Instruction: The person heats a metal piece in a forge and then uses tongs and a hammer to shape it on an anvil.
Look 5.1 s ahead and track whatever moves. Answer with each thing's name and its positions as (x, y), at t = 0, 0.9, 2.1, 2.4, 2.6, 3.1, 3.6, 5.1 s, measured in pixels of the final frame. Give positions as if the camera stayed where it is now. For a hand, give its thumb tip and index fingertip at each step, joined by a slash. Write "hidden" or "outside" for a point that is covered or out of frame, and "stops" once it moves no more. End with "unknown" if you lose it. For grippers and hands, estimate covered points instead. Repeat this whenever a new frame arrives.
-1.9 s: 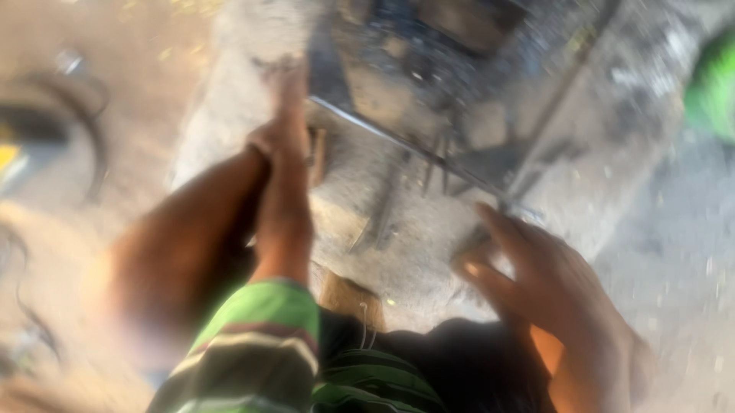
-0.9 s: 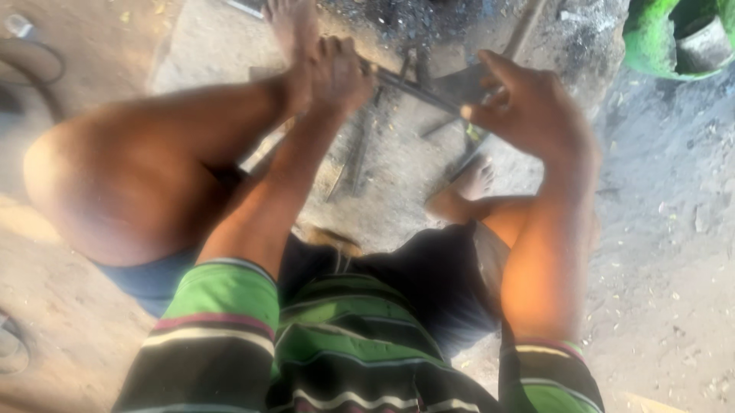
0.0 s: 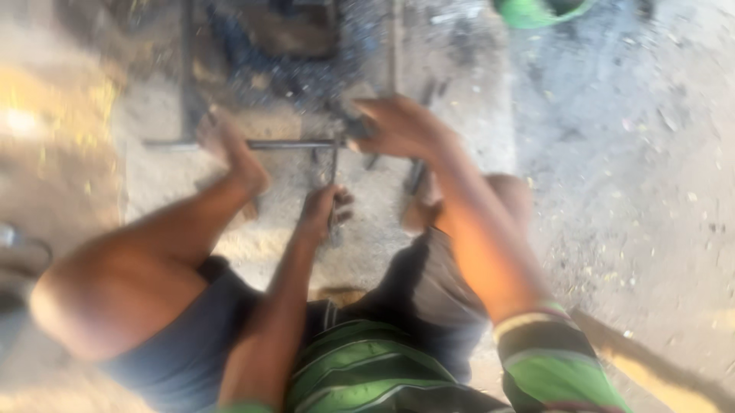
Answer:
long iron tongs: (333, 184) (426, 33) outside outside outside (385, 18) outside (277, 6)
left hand: (338, 185)/(344, 191) (228, 213)/(237, 176) (157, 181)/(155, 160) (154, 189)/(154, 171) (157, 191)/(159, 173) (163, 176)/(177, 153) (144, 168)/(149, 155) (154, 171)/(161, 144)
right hand: (354, 143)/(354, 118) (392, 66)/(395, 62) outside outside outside (387, 57)/(390, 49) (288, 18)/(284, 1) (298, 68)/(296, 48)

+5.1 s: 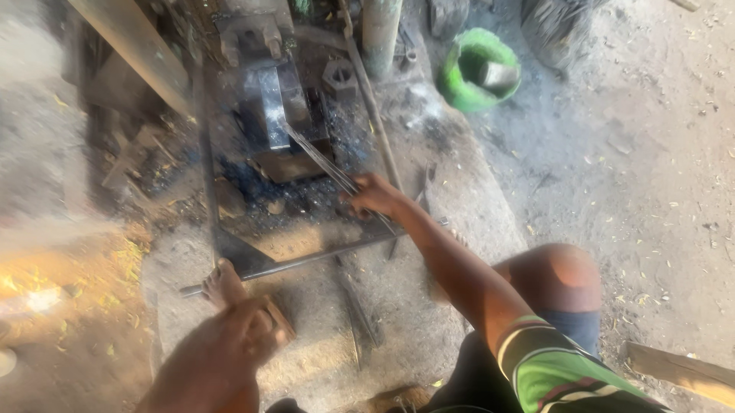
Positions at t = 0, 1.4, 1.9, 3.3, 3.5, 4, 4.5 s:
long iron tongs: (335, 174) (346, 191) (391, 324) stops
flat steel blade: (272, 109) (247, 164) (247, 164) (247, 164) (247, 164) (247, 164) (254, 158)
brown burlap rag: hidden hidden hidden (409, 172) (410, 217) (332, 178) (285, 159)
left hand: (277, 337)/(268, 309) (265, 348)/(266, 317) (258, 380)/(270, 359) (332, 296)/(297, 237) (378, 254)/(351, 213) (298, 175)/(283, 164) (261, 151)/(244, 144)
right hand: (347, 208)/(339, 192) (362, 223)/(358, 208) (405, 336)/(396, 306) (452, 139)/(438, 133) (428, 162)/(406, 149) (365, 174)/(364, 146) (307, 150)/(284, 134)

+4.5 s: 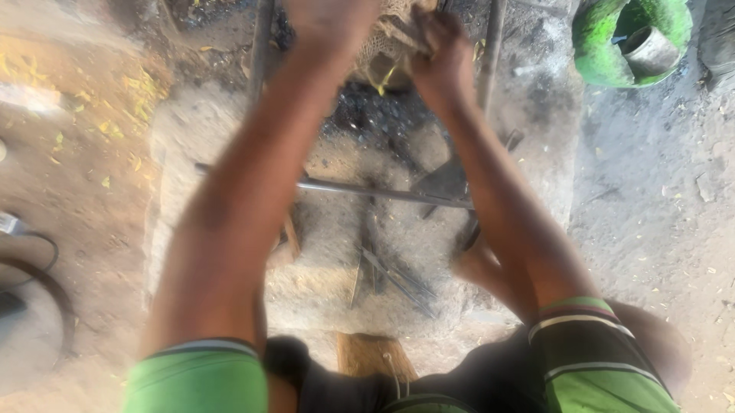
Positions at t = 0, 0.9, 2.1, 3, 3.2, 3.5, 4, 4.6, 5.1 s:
long iron tongs: (395, 279) (395, 279) (395, 279) (363, 250) (363, 258) (341, 138) (349, 116) (375, 101) (386, 106)
flat steel blade: (401, 26) (416, 16) hidden hidden hidden hidden (487, 50) (488, 53) (500, 49)
brown burlap rag: (388, 44) (424, 55) (502, 183) (476, 122) (469, 105) (457, 78) (461, 84) (494, 93) (468, 108)
left hand: (361, 16)/outside (432, 78)/(431, 85) (303, 216)/(298, 227) (384, 263)/(378, 260) (372, 286)/(365, 263) (328, 197)/(338, 163) (328, 159)/(343, 136) (357, 132)/(364, 122) (367, 140)/(375, 129)
right hand: (427, 47)/(413, 8) (422, 110)/(442, 103) (475, 159)/(496, 161) (466, 140)/(489, 104) unknown

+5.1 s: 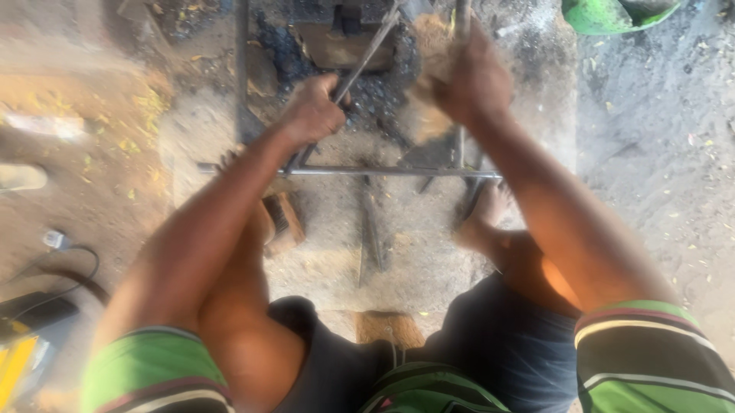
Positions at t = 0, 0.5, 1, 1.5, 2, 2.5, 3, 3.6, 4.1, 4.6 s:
long iron tongs: (348, 84) (352, 80) (354, 82) (353, 79) (352, 85) (357, 80) (353, 72) (324, 54) (324, 45) (345, 59)
flat steel blade: (411, 8) (413, 5) (421, 7) (420, 1) (420, 5) outside outside outside outside outside
brown burlap rag: (434, 75) (431, 78) (449, 85) (456, 69) (452, 62) (446, 38) (438, 25) (420, 9) (410, 13) (431, 31)
left hand: (338, 117)/(344, 106) (341, 115)/(346, 108) (342, 115)/(345, 107) (342, 116)/(345, 106) (342, 111)/(346, 108) (343, 103)/(349, 99) (353, 88)/(336, 102) (325, 72)/(320, 84) (318, 53)/(304, 103) (339, 58)/(330, 108)
right hand: (453, 85)/(475, 50) (445, 71)/(473, 36) (496, 27)/(500, 35) (486, 29)/(496, 34) (455, 69)/(473, 51) (451, 54)/(468, 32) (438, 36)/(457, 21) (431, 28)/(440, 14) (420, 33)/(432, 16) (434, 47)/(446, 33)

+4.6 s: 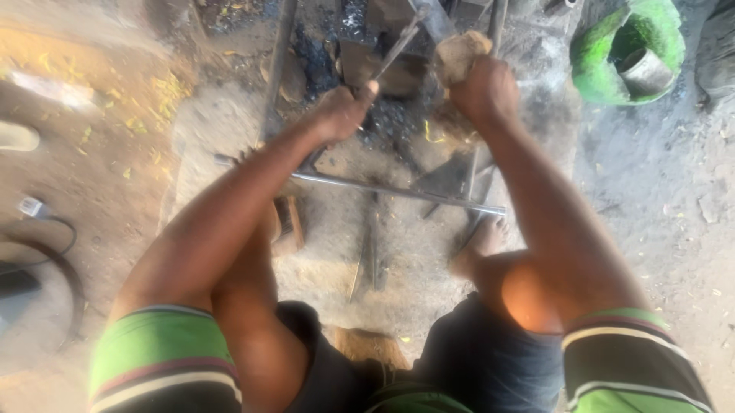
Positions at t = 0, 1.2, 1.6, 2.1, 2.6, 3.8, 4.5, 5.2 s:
long iron tongs: (377, 78) (387, 95) (400, 94) (425, 108) (442, 131) (426, 115) (414, 101) (397, 91)
flat steel blade: (432, 16) (440, 6) (452, 7) (474, 24) (456, 24) (470, 21) (466, 14) (449, 15)
brown burlap rag: (459, 67) (481, 83) (489, 78) (514, 83) (526, 94) (515, 98) (496, 91) (475, 82)
left hand: (372, 77)/(354, 121) (388, 91)/(369, 133) (399, 91)/(382, 134) (430, 107)/(416, 150) (449, 125)/(443, 166) (431, 109)/(414, 153) (419, 93)/(398, 138) (401, 85)/(386, 128)
right hand: (460, 81)/(473, 71) (472, 90)/(490, 79) (488, 89)/(500, 79) (517, 92)/(524, 79) (516, 94)/(539, 86) (495, 90)/(570, 30) (498, 89)/(514, 78) (482, 82)/(494, 67)

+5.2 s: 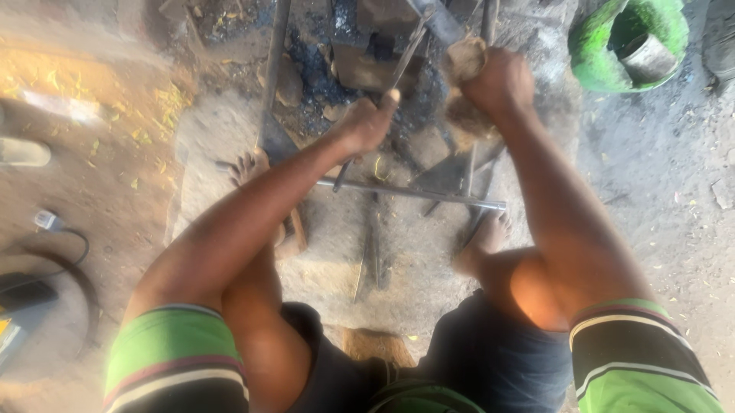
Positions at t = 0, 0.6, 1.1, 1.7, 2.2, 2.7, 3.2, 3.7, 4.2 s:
long iron tongs: (388, 94) (367, 89) (380, 88) (394, 103) (406, 95) (412, 108) (414, 118) (425, 123) (430, 132)
flat steel blade: (436, 18) (417, 19) (431, 23) (446, 28) (465, 24) (465, 33) (477, 34) (487, 37) (474, 39)
brown burlap rag: (466, 83) (440, 68) (455, 80) (476, 95) (495, 88) (500, 86) (517, 87) (528, 87) (529, 99)
left hand: (392, 88)/(379, 131) (371, 81)/(359, 125) (381, 85)/(367, 129) (395, 95)/(380, 139) (410, 92)/(390, 136) (418, 104)/(402, 145) (412, 142)/(405, 151) (422, 145)/(416, 158) (429, 154)/(423, 168)
right hand: (473, 82)/(484, 67) (454, 74)/(461, 63) (461, 80)/(475, 63) (479, 93)/(489, 80) (491, 88)/(502, 76) (499, 89)/(512, 69) (509, 89)/(523, 68) (514, 87)/(534, 69) (520, 97)/(539, 80)

